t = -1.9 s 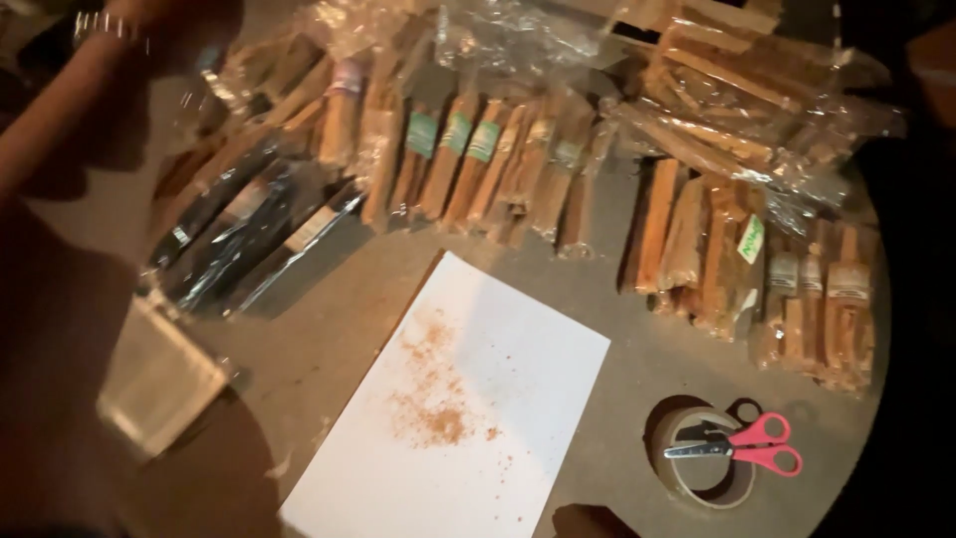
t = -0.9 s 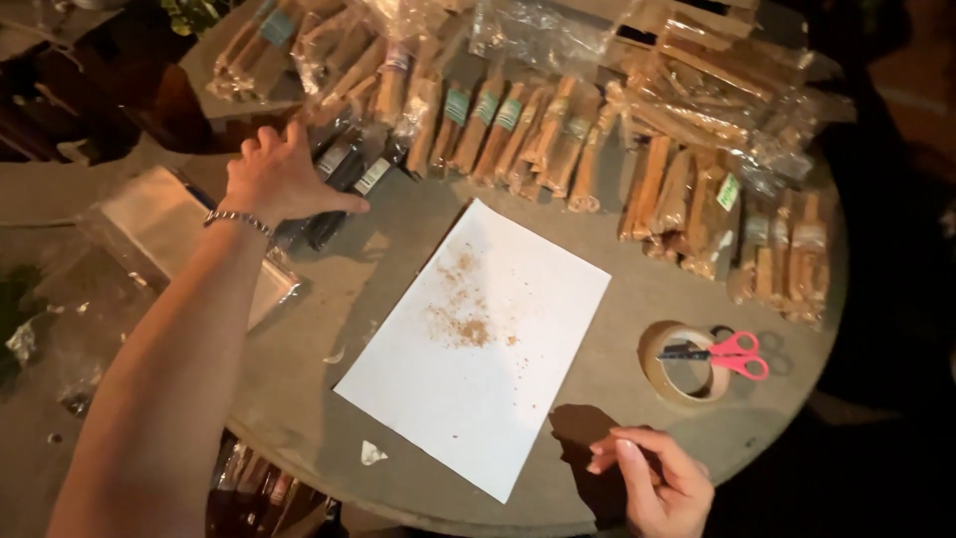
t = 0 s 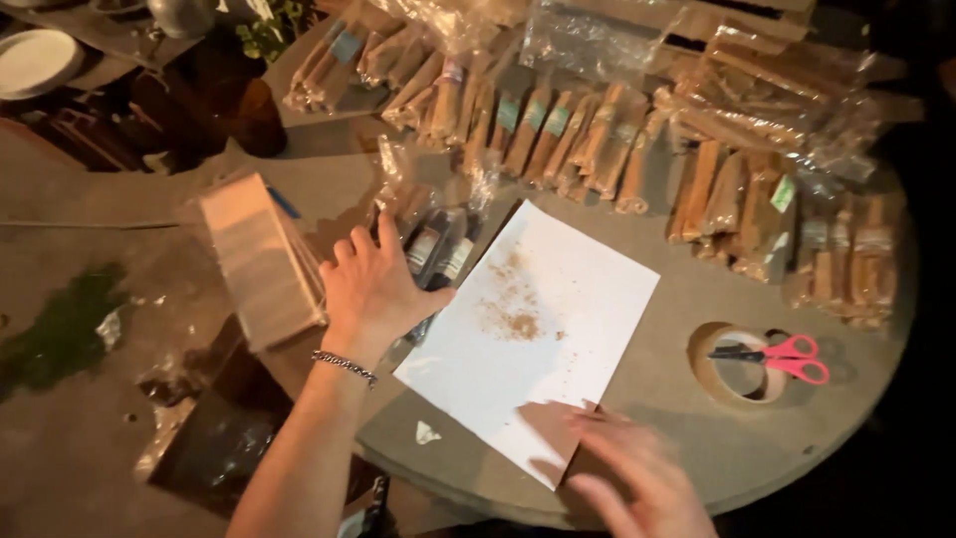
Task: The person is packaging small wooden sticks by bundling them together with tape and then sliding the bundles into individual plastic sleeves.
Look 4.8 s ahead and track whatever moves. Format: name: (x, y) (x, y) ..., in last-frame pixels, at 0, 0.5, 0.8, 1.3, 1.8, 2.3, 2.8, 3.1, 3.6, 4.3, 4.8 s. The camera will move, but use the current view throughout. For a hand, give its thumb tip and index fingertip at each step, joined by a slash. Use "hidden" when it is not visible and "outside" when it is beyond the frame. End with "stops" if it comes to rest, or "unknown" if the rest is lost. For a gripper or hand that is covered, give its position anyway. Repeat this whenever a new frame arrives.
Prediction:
black stick packet with brown label: (420, 254) (414, 261) (411, 275) (411, 275) (411, 275) (398, 263) (516, 325) (543, 325) (550, 337) (532, 371) (550, 395)
clear packet of brown sticks: (391, 221) (388, 241) (379, 256) stops
left hand: (453, 293)/(380, 213) (425, 317)/(419, 290) (454, 359)/(430, 350) (479, 409)/(461, 371) (427, 347)/(414, 333) (388, 292)/(379, 272) (524, 394)/(487, 349) (535, 395)/(533, 359) (538, 415)/(537, 370) (536, 381)/(510, 311) (546, 383)/(536, 362)
right hand: (577, 472)/(574, 424) (589, 483)/(551, 462) outside/(590, 487) (605, 487)/(591, 498) (655, 462)/(626, 466) (612, 408)/(592, 404) (539, 294)/(518, 280) (573, 251)/(552, 241) (596, 217)/(561, 225) (597, 317)/(553, 250) (584, 341)/(528, 346)

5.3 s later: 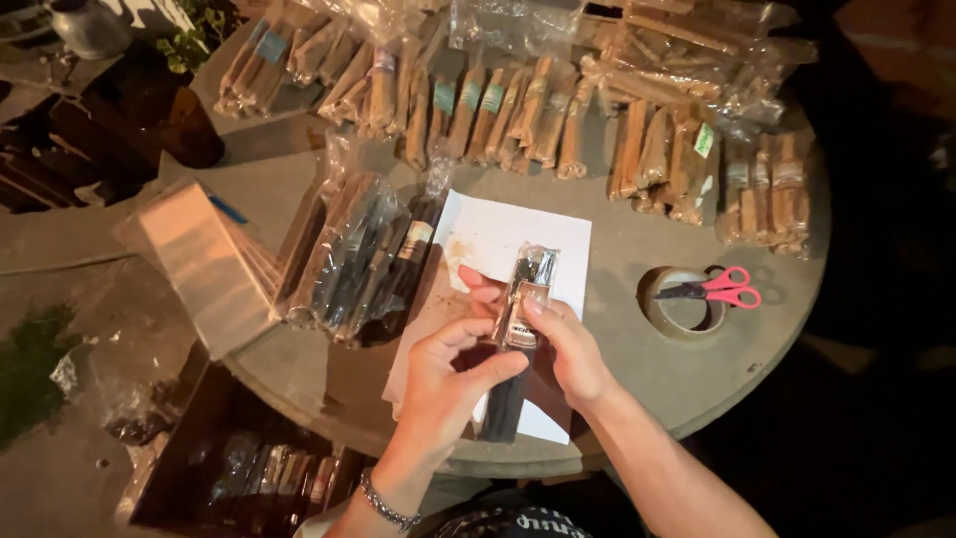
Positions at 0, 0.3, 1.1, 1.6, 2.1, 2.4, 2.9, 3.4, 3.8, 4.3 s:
black stick packet with brown label: (517, 344) (519, 344) (505, 347) (202, 290) (507, 401) (519, 363) (564, 382) (570, 401) (551, 415) (526, 432)
small piece of clear tape: hidden hidden hidden hidden hidden hidden hidden hidden (328, 370) (464, 378)
left hand: (519, 352)/(510, 330) (521, 363)/(513, 340) (509, 364)/(500, 338) (236, 331)/(211, 316) (466, 424)/(466, 412) (501, 408)/(500, 390) (334, 429)/(354, 401) (296, 391)/(311, 394) (322, 378)/(336, 378) (459, 386)/(454, 386)
right hand: (520, 302)/(475, 299) (519, 324)/(472, 304) (509, 334)/(468, 326) (644, 397)/(618, 350) (554, 433)/(547, 381) (563, 393)/(539, 383) (575, 366)/(561, 370) (585, 380)/(570, 386) (566, 399)/(551, 405) (540, 414)/(510, 403)

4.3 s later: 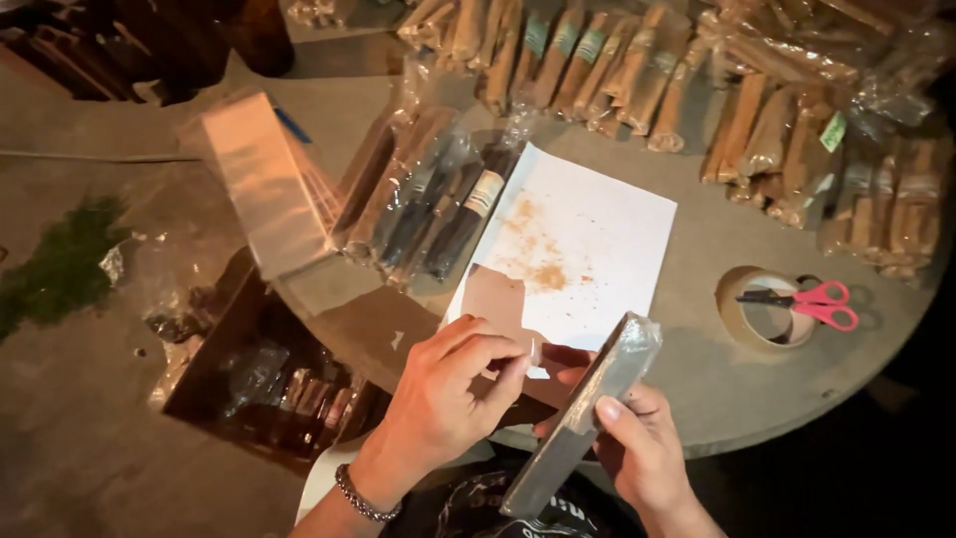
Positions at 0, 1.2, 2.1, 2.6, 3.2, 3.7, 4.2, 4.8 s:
black stick packet with brown label: (583, 415) (602, 389) (591, 377) (585, 370) (601, 276) (602, 264) (607, 295) (624, 354)
small piece of clear tape: (532, 350) (542, 344) (577, 380) (574, 356) (591, 266) hidden hidden hidden
left hand: (525, 357)/(520, 356) (557, 374)/(537, 373) (586, 396)/(564, 431) (583, 369)/(576, 382) (589, 274)/(557, 300) (602, 338)/(545, 308) (610, 312)/(576, 340) (581, 383)/(589, 334)
right hand: (597, 399)/(563, 381) (600, 381)/(591, 383) (582, 364)/(577, 367) (578, 349)/(571, 350) (601, 256)/(585, 257) (615, 246)/(601, 266) (589, 289)/(606, 272) (625, 332)/(622, 337)

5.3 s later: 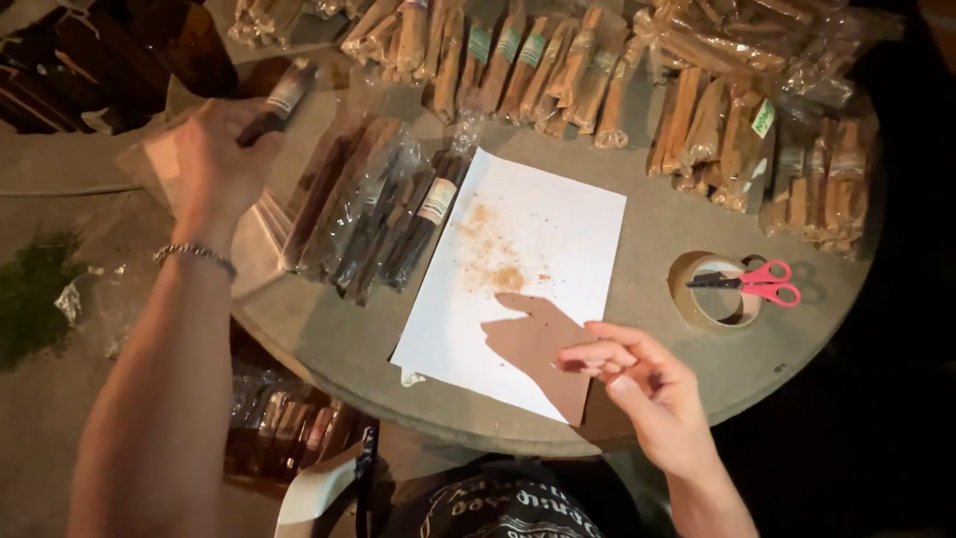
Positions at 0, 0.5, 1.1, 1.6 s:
black stick packet with brown label: (272, 108) (275, 128) stops
clear packet of brown sticks: (347, 194) (357, 166) (460, 287) (486, 261)
left hand: (277, 138)/(276, 118) (359, 209)/(334, 176) (429, 283)/(465, 273) (399, 307)/(405, 281)
right hand: (614, 375)/(591, 331) (601, 367)/(583, 334) (542, 201)/(534, 172) (614, 170)/(594, 192)

